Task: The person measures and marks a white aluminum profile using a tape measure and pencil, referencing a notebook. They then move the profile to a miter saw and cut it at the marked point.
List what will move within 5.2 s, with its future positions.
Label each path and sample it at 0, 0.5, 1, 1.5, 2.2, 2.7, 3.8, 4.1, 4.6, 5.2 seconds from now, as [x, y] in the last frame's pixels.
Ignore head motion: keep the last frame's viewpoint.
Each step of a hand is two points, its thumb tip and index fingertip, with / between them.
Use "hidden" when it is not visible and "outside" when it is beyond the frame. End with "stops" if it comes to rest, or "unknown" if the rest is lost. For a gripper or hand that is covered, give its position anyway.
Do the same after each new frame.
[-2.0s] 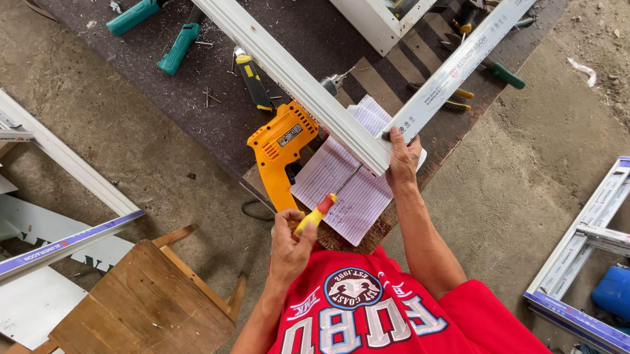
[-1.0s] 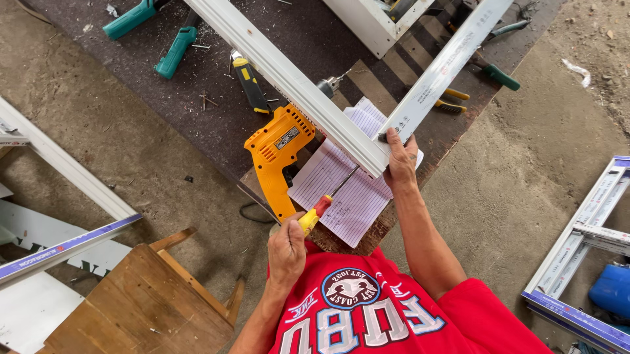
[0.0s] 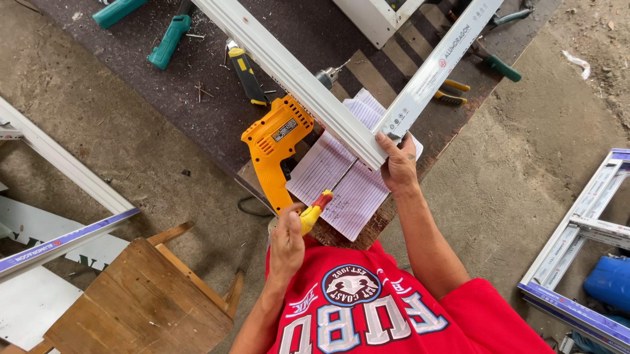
yellow and red screwdriver: [320, 204] [318, 203] [317, 205] [298, 222] [265, 163] stops
short white aluminum profile with printed film: [442, 63] [440, 60] [438, 61] [427, 60] [411, 75] [496, 79] [577, 139] [585, 124] [624, 91] outside
long white grooved aluminum profile: [287, 74] [287, 74] [287, 74] [287, 74] [243, 76] [257, 63] [326, 68] stops
left hand: [297, 214]/[303, 207] [304, 216]/[302, 212] [301, 214]/[304, 214] [292, 240]/[293, 228] [343, 157]/[332, 149] [343, 164]/[340, 153] [464, 218]/[451, 194] [489, 204]/[479, 188] [548, 172]/[541, 156] [541, 95]/[530, 82]
right hand: [381, 135]/[389, 124] [378, 136]/[386, 123] [377, 136]/[385, 124] [372, 136]/[378, 124] [372, 131]/[365, 128] [458, 112]/[450, 106] [521, 183]/[505, 157] [587, 122]/[552, 113] [620, 87]/[600, 70] [597, 7]/outside

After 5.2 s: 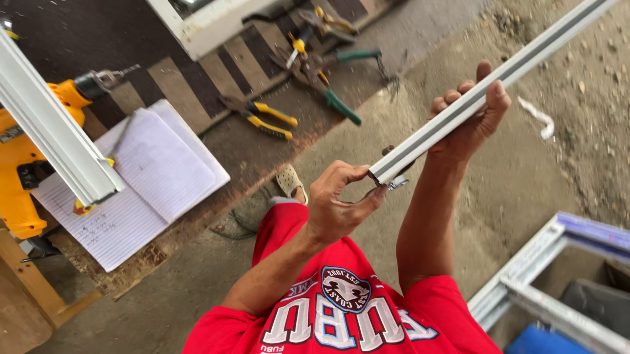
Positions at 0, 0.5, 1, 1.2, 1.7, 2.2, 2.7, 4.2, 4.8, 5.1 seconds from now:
short white aluminum profile with printed film: [497, 84] outside outside outside outside outside outside outside [261, 23] [259, 35]
black roller assembly with blue wheels: hidden hidden hidden hidden hidden [246, 59] [248, 58] [195, 72] [185, 76] [184, 79]
left hand: [381, 190]/[366, 171] [413, 89]/[400, 63] [399, 45]/[384, 13] [384, 46]/[368, 18] [349, 63]/[326, 41] [299, 91]/[278, 74] [307, 89]/[279, 69] [236, 125]/[219, 118] [204, 130]/[211, 126] [199, 134]/[207, 130]
right hand: [499, 89]/[484, 65] outside outside outside outside outside outside [356, 33]/outside [340, 90]/[329, 42] [340, 94]/[330, 48]

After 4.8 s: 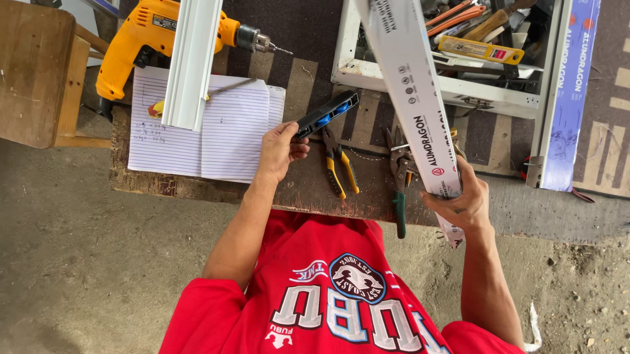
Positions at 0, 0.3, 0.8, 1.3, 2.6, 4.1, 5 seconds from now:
short white aluminum profile with printed film: [411, 93] [401, 98] [386, 107] [377, 112] [427, 198] [416, 229] [595, 241]
black roller assembly with blue wheels: hidden hidden hidden hidden hidden [311, 174] [341, 126]
left hand: [296, 125]/[303, 125] [290, 124]/[297, 125] [284, 121]/[293, 118] [281, 112]/[280, 111] [323, 152]/[293, 100] [285, 143]/[285, 132] [317, 129]/[311, 131]
right hand: [424, 192]/[450, 154] [421, 194]/[446, 157] [416, 198]/[439, 160] [421, 199]/[438, 159] [471, 225]/[467, 216] [470, 266]/[473, 253] [543, 240]/[558, 243]

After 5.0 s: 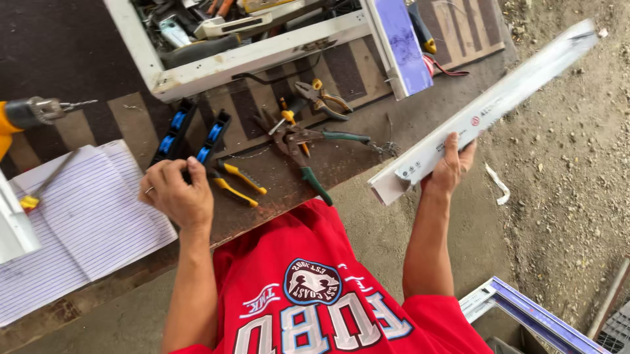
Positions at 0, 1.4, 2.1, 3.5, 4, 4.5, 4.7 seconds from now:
short white aluminum profile with printed film: [487, 111] [495, 100] stops
black roller assembly with blue wheels: [209, 144] [257, 151] stops
red and black tape measure: [428, 65] [406, 74] [364, 229] [331, 260] [338, 247] [402, 212] [373, 204]
orange pencil: [294, 126] [294, 126] [294, 126] [323, 170] [358, 139] [467, 160] [584, 96]
left hand: [192, 159]/[186, 165] [335, 142]/[336, 119] [346, 227]/[357, 204] [328, 254]/[323, 229] [356, 249]/[321, 214] [430, 220]/[413, 180] [399, 207]/[381, 176]
right hand: [452, 135]/[465, 129] [412, 98]/[430, 53] [404, 206]/[393, 196] [295, 139]/[289, 115] [343, 144]/[340, 146] [449, 181]/[453, 170] [560, 87]/[555, 86]

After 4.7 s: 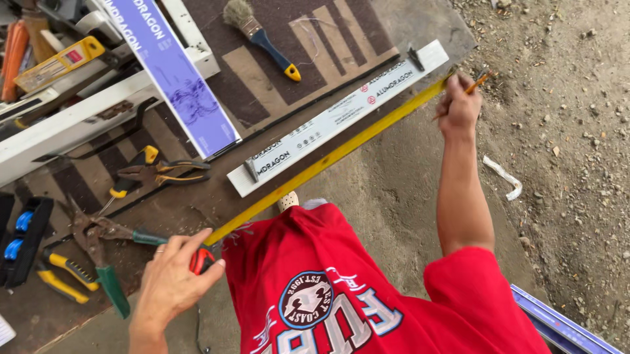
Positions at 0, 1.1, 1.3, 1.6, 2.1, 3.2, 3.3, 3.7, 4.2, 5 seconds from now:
short white aluminum profile with printed film: [340, 117] [340, 117] [340, 117] [340, 117] [336, 118] [358, 116] stops
red and black tape measure: [202, 261] [210, 204] [212, 202] [214, 195] [211, 213] [214, 207] stops
orange pencil: [474, 86] [448, 56] [451, 83] [321, 160] [287, 175] [302, 189] [288, 191] [228, 212] [217, 212] [194, 223]
left hand: [224, 263]/[209, 229] [230, 216]/[215, 185] [231, 213]/[216, 183] [233, 207]/[215, 178] [229, 215]/[212, 189] [234, 215]/[216, 189] [234, 215]/[215, 189] [235, 217]/[214, 193] [239, 220]/[217, 195] [240, 220]/[218, 195]
right hand: [449, 78]/[445, 77] [452, 34]/[454, 40] [473, 46]/[469, 50] [324, 148]/[314, 145] [272, 168]/[276, 148] [302, 155]/[292, 151] [303, 161]/[295, 153] [255, 187]/[253, 183] stops

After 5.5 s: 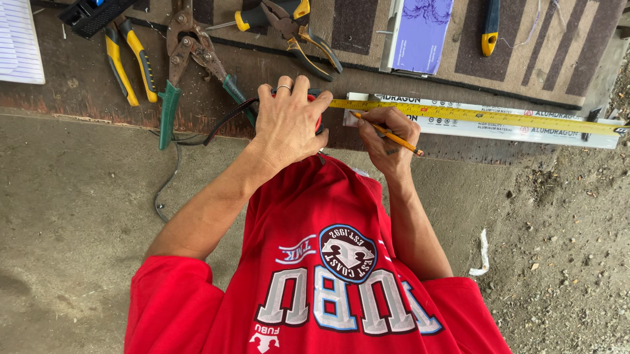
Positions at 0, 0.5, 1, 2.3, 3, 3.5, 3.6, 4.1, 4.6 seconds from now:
red and black tape measure: [314, 111] [313, 111] [314, 110] [252, 119] [266, 97] stops
orange pencil: [389, 135] [388, 136] [438, 148] [283, 131] stops
open lined notebook: [19, 41] [19, 41] [19, 41] [19, 41] [19, 41] [19, 41] [29, 41] [62, 55] [87, 45]
left hand: [323, 137]/[325, 98] [321, 137]/[323, 99] [323, 137]/[325, 97] [259, 138]/[227, 70] [272, 179]/[259, 190] outside outside [50, 134]/[14, 122] [10, 132]/outside
right hand: [363, 118]/[365, 116] [362, 119]/[363, 118] [424, 129]/[417, 130] [266, 127]/[280, 83] [351, 175]/[358, 171] [299, 169]/[323, 169] [297, 167]/[321, 168] [293, 164]/[317, 164] [299, 162]/[321, 162]

